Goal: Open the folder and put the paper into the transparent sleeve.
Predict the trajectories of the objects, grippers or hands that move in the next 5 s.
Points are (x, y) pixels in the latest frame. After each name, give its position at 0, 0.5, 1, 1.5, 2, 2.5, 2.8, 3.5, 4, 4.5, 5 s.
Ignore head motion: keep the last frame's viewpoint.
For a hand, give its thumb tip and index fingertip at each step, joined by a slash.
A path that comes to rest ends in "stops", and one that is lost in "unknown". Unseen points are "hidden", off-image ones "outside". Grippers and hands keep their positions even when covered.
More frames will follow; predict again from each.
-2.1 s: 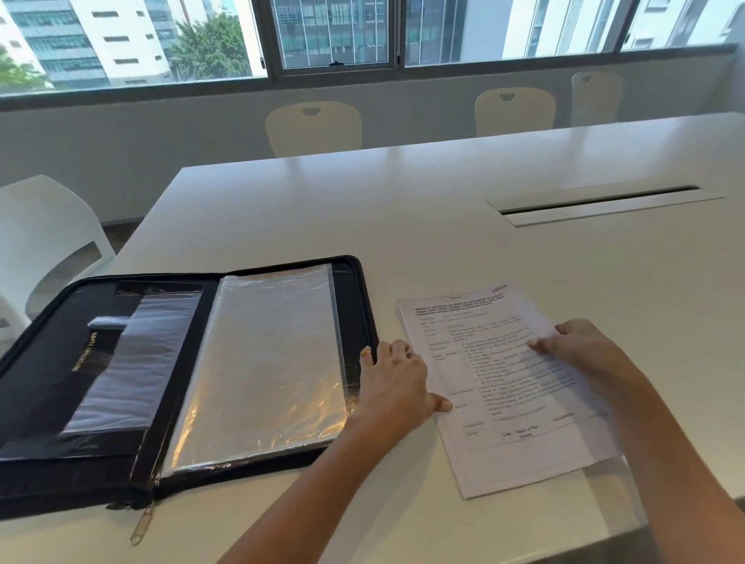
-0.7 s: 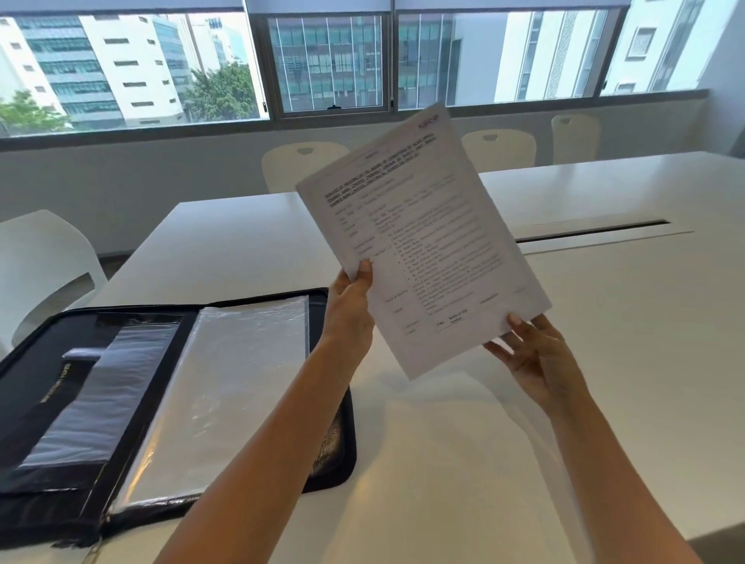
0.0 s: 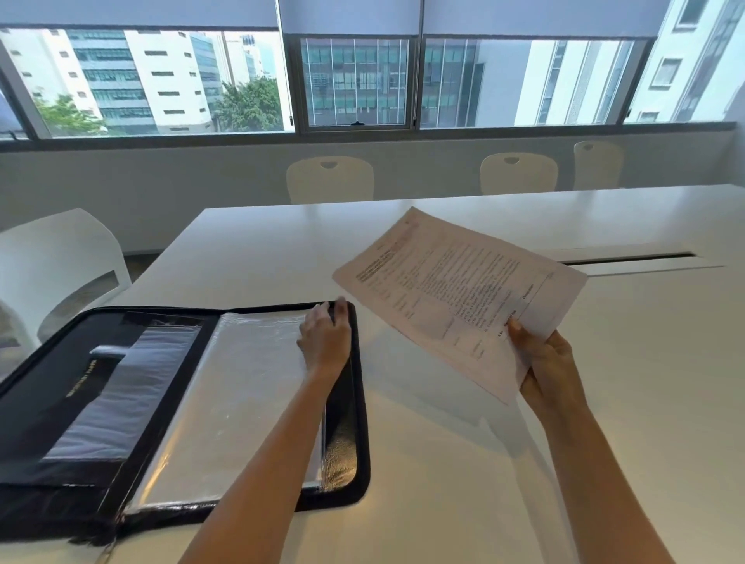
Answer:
printed white paper sheets: (463, 297) (453, 310) (486, 306) (481, 303) (449, 314) (447, 322) (450, 325) (433, 353) (431, 397) (417, 375) (409, 386)
black zippered portfolio folder: (175, 404) (175, 404) (175, 403) (183, 403) (205, 383) (208, 394) (211, 393) (208, 396) (208, 396) (212, 389) (207, 394)
left hand: (342, 299)/(338, 310) (368, 298)/(375, 298) (377, 335)/(324, 323) (376, 384)/(358, 349) (304, 528)/(335, 467) (331, 442)/(298, 419) (309, 413)/(303, 422) (310, 408)/(301, 420) (315, 375)/(307, 380) (306, 334)/(305, 343) (323, 470)/(317, 418)
right hand: (509, 324)/(508, 303) (520, 328)/(513, 311) (536, 325)/(533, 308) (525, 331)/(524, 318) (490, 344)/(490, 328) (489, 351)/(487, 336) (495, 353)/(493, 338) (490, 362)/(485, 348) (505, 411)/(495, 399) (480, 376)/(469, 371) (473, 379)/(464, 373)

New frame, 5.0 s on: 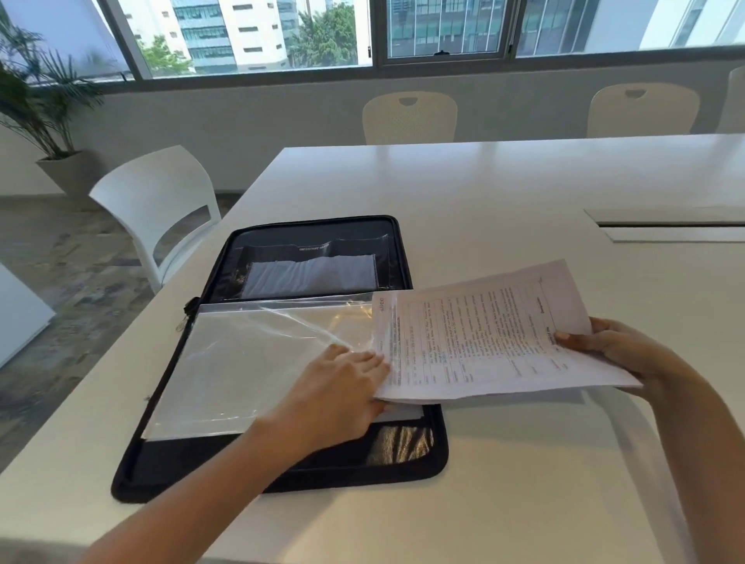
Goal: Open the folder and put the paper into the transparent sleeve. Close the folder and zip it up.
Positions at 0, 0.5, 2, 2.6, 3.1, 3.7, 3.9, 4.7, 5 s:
printed white paper sheets: (483, 340) (436, 347) (280, 370) (298, 367) (332, 347) (329, 336) (331, 323) hidden hidden
black zippered portfolio folder: (293, 320) (295, 322) (278, 324) (297, 321) (296, 317) (284, 310) (277, 301) (352, 305) (361, 314)
left hand: (394, 404)/(390, 356) (396, 408)/(398, 385) (424, 434)/(433, 415) (239, 293)/(232, 291) (185, 288)/(165, 299) (165, 280)/(151, 278) (163, 279)/(149, 272) (372, 379)/(376, 353) (392, 396)/(391, 369)
right hand: (558, 342)/(546, 334) (501, 345)/(493, 337) (404, 374)/(408, 363) (440, 410)/(441, 390) (468, 310)/(465, 304) (388, 364)/(422, 328) (404, 339)/(428, 305) (455, 306)/(443, 310) (451, 342)/(453, 336)

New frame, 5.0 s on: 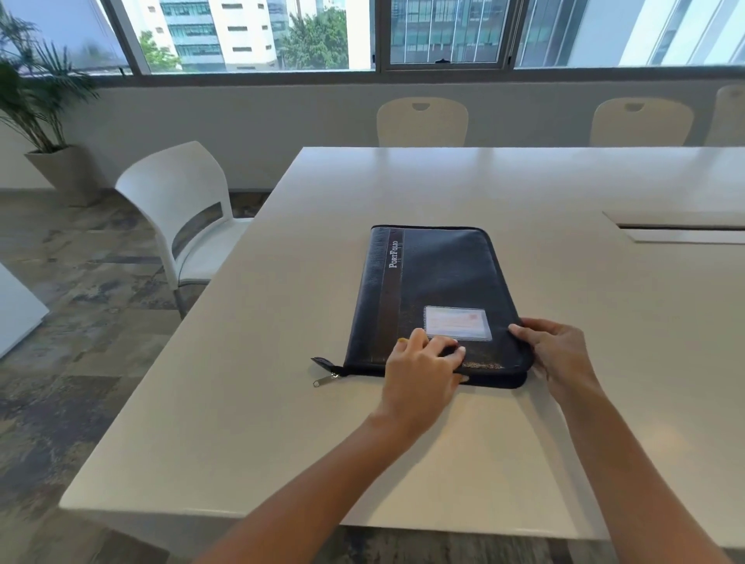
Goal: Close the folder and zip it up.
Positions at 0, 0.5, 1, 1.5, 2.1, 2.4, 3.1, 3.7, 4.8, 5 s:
black zippered portfolio folder: (435, 300) (430, 299) (423, 299) (430, 301) (437, 304) (439, 303) (441, 307) (440, 318) (443, 312) (439, 311)
left hand: (465, 376)/(460, 352) (324, 371)/(342, 362) (325, 371)/(343, 368) (322, 366)/(345, 366) (456, 330)/(463, 329) (535, 327)/(526, 328) (543, 324)/(529, 324) (490, 253)/(483, 250) (431, 234)/(400, 222) (401, 243)/(378, 245)
right hand: (508, 330)/(510, 324) (403, 364)/(411, 369) (342, 378)/(346, 386) (451, 386)/(449, 395) (541, 385)/(531, 382) (539, 385)/(533, 385) (517, 287)/(514, 292) (495, 244)/(489, 245) (464, 227)/(462, 230) (458, 225)/(458, 228)

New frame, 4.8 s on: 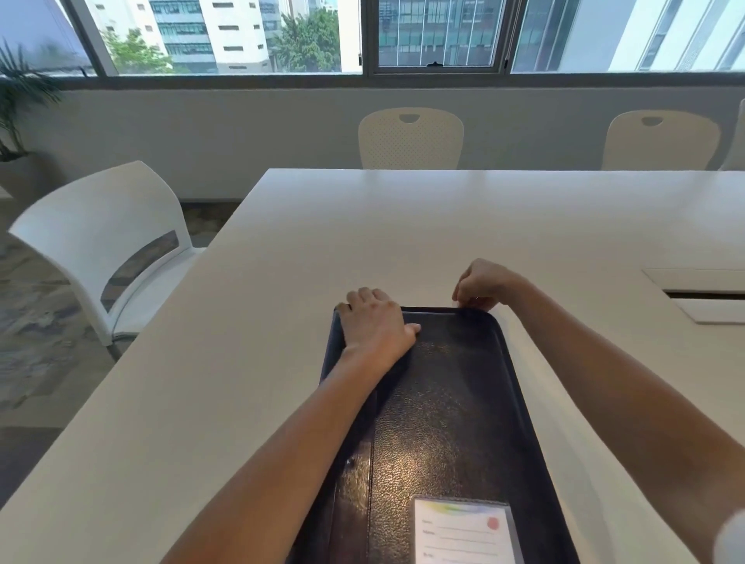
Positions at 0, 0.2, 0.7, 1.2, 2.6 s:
black zippered portfolio folder: (433, 436) (427, 441) (419, 438) (430, 448) (297, 450)
left hand: (416, 320)/(373, 298) (374, 337)/(341, 336) (368, 341)/(337, 341) (358, 350)/(327, 345) (201, 421)/(181, 419)
right hand: (462, 303)/(460, 304) (454, 302)/(454, 306) (346, 293)/(349, 294) (422, 311)/(422, 308) (384, 429)/(406, 424)

